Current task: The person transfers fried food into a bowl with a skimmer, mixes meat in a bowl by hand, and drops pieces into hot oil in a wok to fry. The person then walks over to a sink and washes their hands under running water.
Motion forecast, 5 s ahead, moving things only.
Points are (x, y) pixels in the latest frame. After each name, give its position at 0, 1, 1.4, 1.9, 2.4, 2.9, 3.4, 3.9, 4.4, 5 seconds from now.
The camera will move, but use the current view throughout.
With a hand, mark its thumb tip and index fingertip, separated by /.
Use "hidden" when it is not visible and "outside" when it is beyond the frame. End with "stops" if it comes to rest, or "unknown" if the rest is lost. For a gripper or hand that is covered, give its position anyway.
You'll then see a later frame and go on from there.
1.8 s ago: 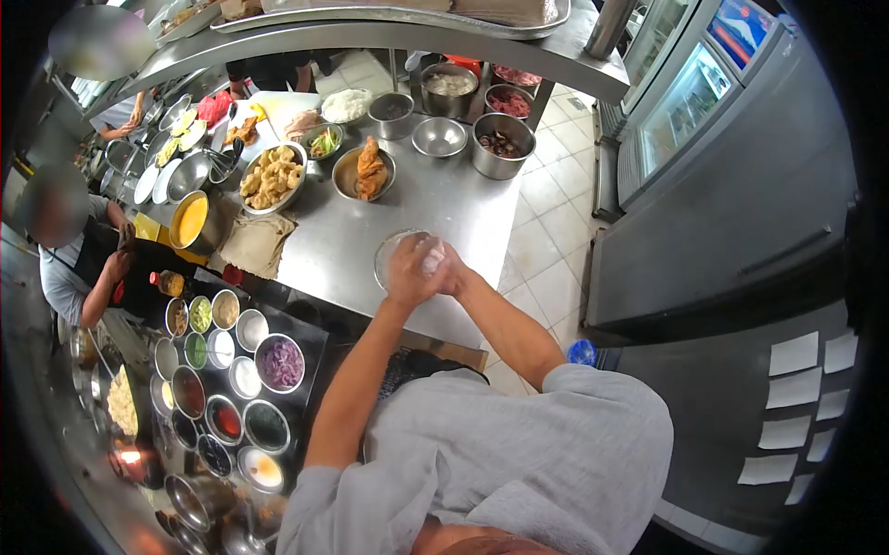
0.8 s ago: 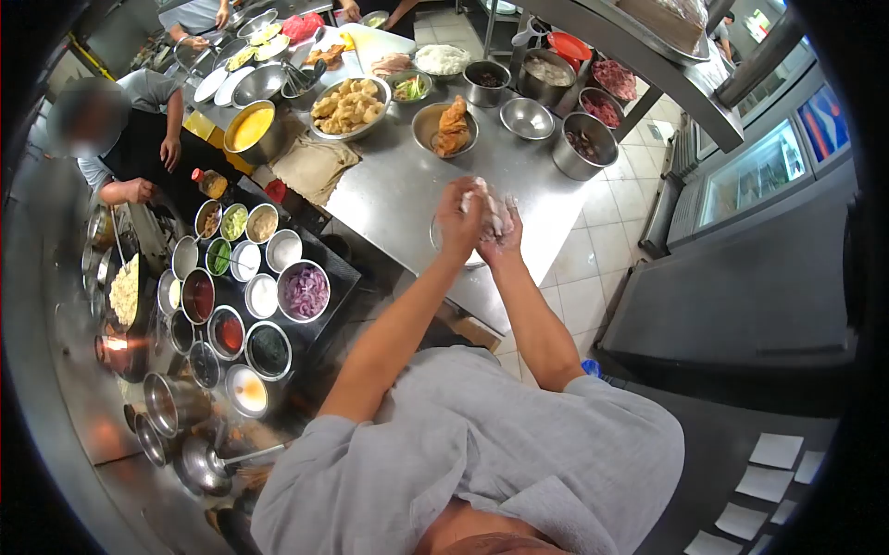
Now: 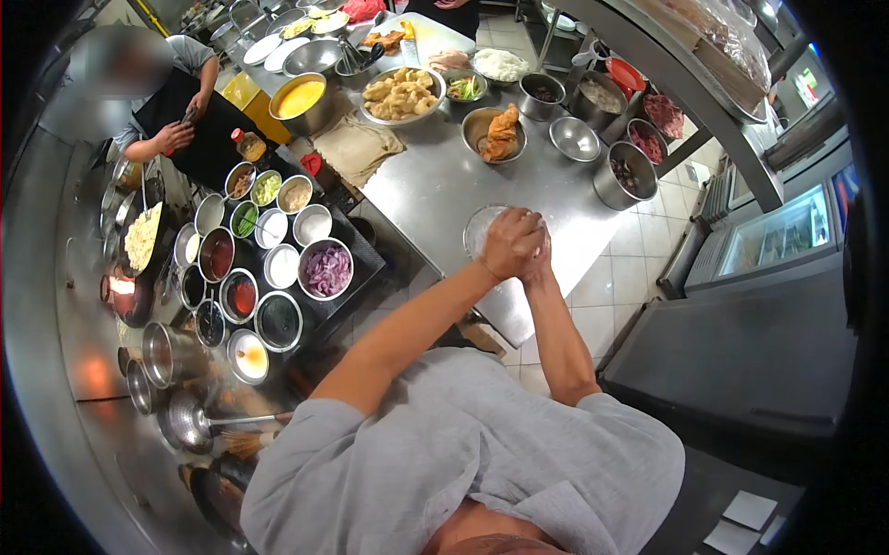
clump of floured raw meat: (531, 241) (532, 226) (489, 213) (461, 226) (329, 378) (346, 534) outside outside outside outside
left hand: (543, 242)/(543, 230) (529, 216)/(513, 188) (467, 192)/(494, 189) (432, 214)/(465, 195) (309, 393)/(312, 347) (344, 545)/(334, 532) outside outside outside outside
right hand: (538, 217)/(517, 212) (544, 209)/(525, 202) (510, 194)/(507, 180) (518, 216)/(520, 211) (343, 327)/(330, 318) (304, 529)/(293, 526) outside outside outside outside

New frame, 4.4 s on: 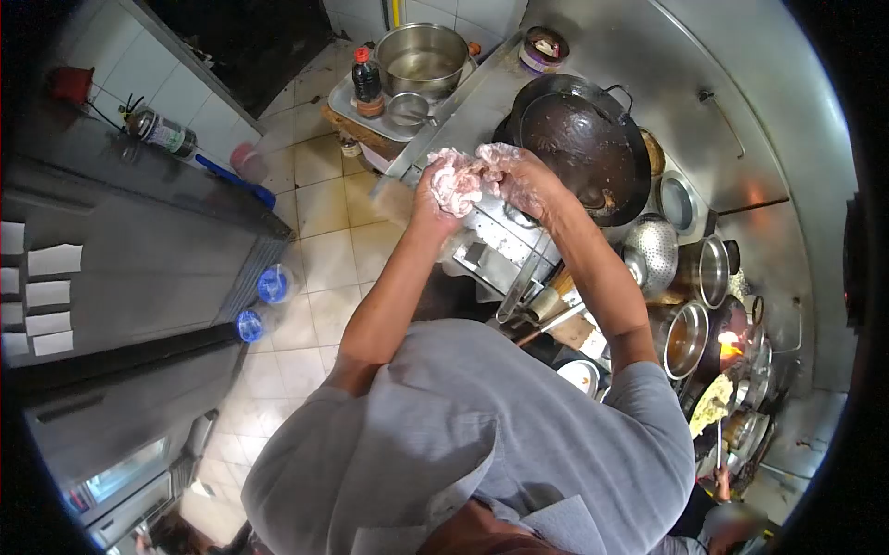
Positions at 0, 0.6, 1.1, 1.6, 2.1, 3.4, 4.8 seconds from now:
clump of floured raw meat: (453, 185) (441, 194) (434, 199) (447, 176) (460, 162) (444, 192) (476, 193)
left hand: (443, 160)/(459, 155) (423, 172)/(434, 168) (421, 184)/(434, 173) (438, 161)/(449, 153) (443, 143)/(457, 135) (428, 171)/(438, 163) (472, 167)/(491, 169)
right hand: (488, 155)/(482, 154) (525, 114)/(525, 136) (517, 101)/(533, 98) (469, 171)/(475, 153) (507, 151)/(499, 145) (528, 112)/(534, 136) (503, 170)/(495, 160)

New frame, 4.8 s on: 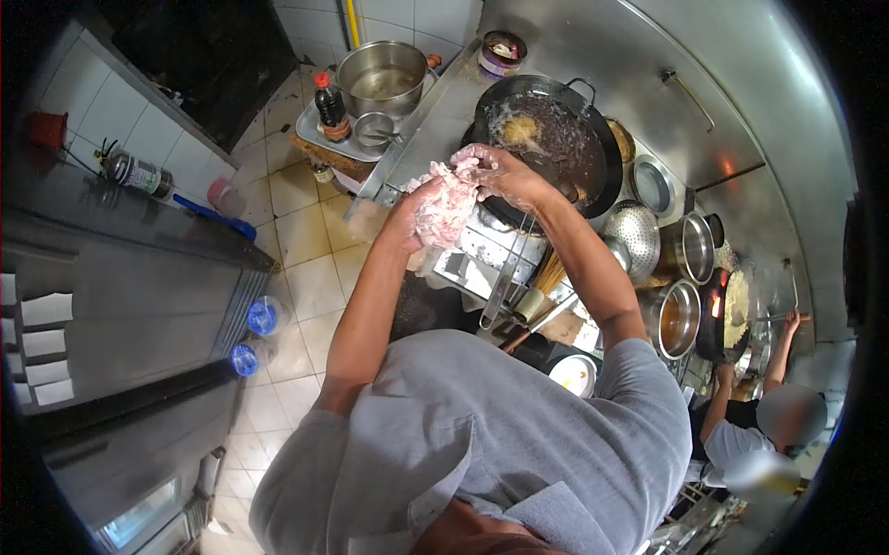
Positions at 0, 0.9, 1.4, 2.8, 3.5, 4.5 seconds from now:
clump of floured raw meat: (444, 205) (439, 195) (443, 206) (439, 208) (446, 214) (422, 218)
left hand: (438, 179)/(457, 180) (426, 175)/(439, 167) (431, 183)/(445, 179) (429, 183)/(455, 184) (444, 188)/(462, 187) (413, 191)/(425, 189)
right hand: (467, 179)/(459, 170) (534, 167)/(524, 172) (577, 167)/(571, 193) (463, 167)/(451, 167) (479, 140)/(475, 152) (482, 123)/(497, 136)

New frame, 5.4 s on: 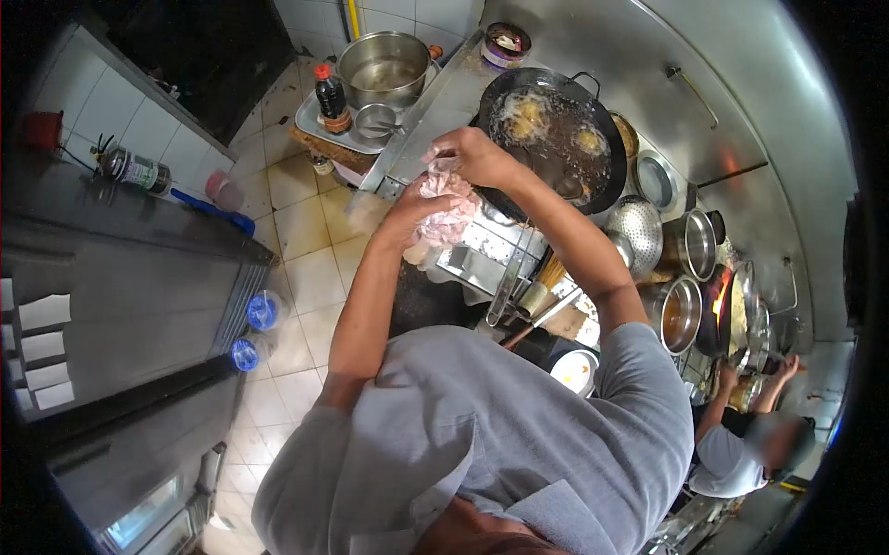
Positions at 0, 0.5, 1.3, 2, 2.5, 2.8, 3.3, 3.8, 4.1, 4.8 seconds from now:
clump of floured raw meat: (446, 208) (447, 206) (448, 202) (454, 198) (452, 196) (450, 192) (450, 193) (450, 192) (452, 192) (440, 191)
left hand: (456, 204)/(462, 184) (438, 195)/(454, 175) (433, 172)/(462, 171) (438, 168)/(458, 171) (441, 167)/(465, 171) (436, 166)/(465, 164) (431, 171)/(458, 166) (433, 169)/(455, 166) (443, 186)/(458, 173) (423, 182)/(443, 161)
right hand: (440, 163)/(431, 158) (456, 192)/(444, 166) (466, 178)/(459, 169) (469, 180)/(461, 170) (467, 175)/(465, 169) (485, 156)/(487, 167) (547, 167)/(544, 160) (599, 164)/(609, 173) (607, 140)/(609, 141) (476, 181)/(468, 171)

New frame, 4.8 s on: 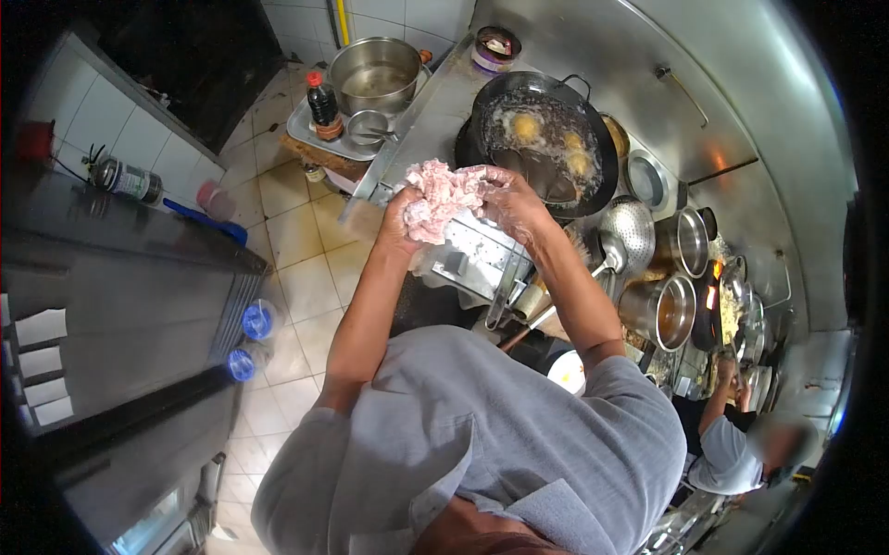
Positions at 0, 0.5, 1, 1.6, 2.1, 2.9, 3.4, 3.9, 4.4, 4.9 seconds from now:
clump of floured raw meat: (436, 198) (419, 206) (408, 205) (399, 213) (421, 210) (430, 209) (429, 208) (435, 206) (433, 213) (413, 210)
left hand: (418, 189)/(438, 168) (397, 190)/(422, 166) (391, 193)/(409, 170) (389, 201)/(401, 184) (422, 193)/(429, 182) (425, 181)/(439, 178) (424, 181)/(439, 178) (431, 178)/(447, 176) (429, 186)/(448, 184) (395, 181)/(419, 181)
right hand: (472, 188)/(464, 177) (483, 169)/(479, 178) (508, 148)/(506, 165) (491, 86)/(507, 83) (443, 209)/(434, 180) (453, 206)/(459, 183) (462, 193)/(460, 186) (471, 211)/(477, 193) (469, 207)/(464, 197) (507, 169)/(472, 164)

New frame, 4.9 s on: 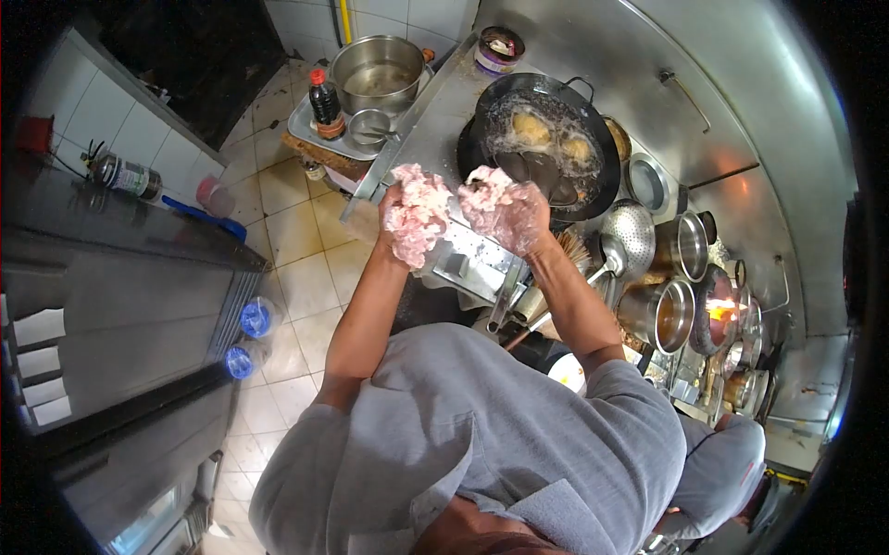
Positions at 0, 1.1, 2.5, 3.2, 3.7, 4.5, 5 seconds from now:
clump of floured raw meat: (417, 214) (425, 207) (426, 173) (438, 181) (440, 190) (436, 199) (429, 209)
left hand: (399, 184)/(424, 184) (420, 176)/(429, 178) (406, 152)/(414, 148) (441, 165)/(453, 164) (431, 167)/(443, 166) (426, 176)/(438, 170) (426, 185)/(436, 181)
right hand: (512, 175)/(476, 168) (591, 169)/(578, 188) (464, 196)/(458, 190) (468, 195)/(465, 173) (458, 204)/(460, 183) (514, 146)/(506, 152) (496, 114)/(499, 139)

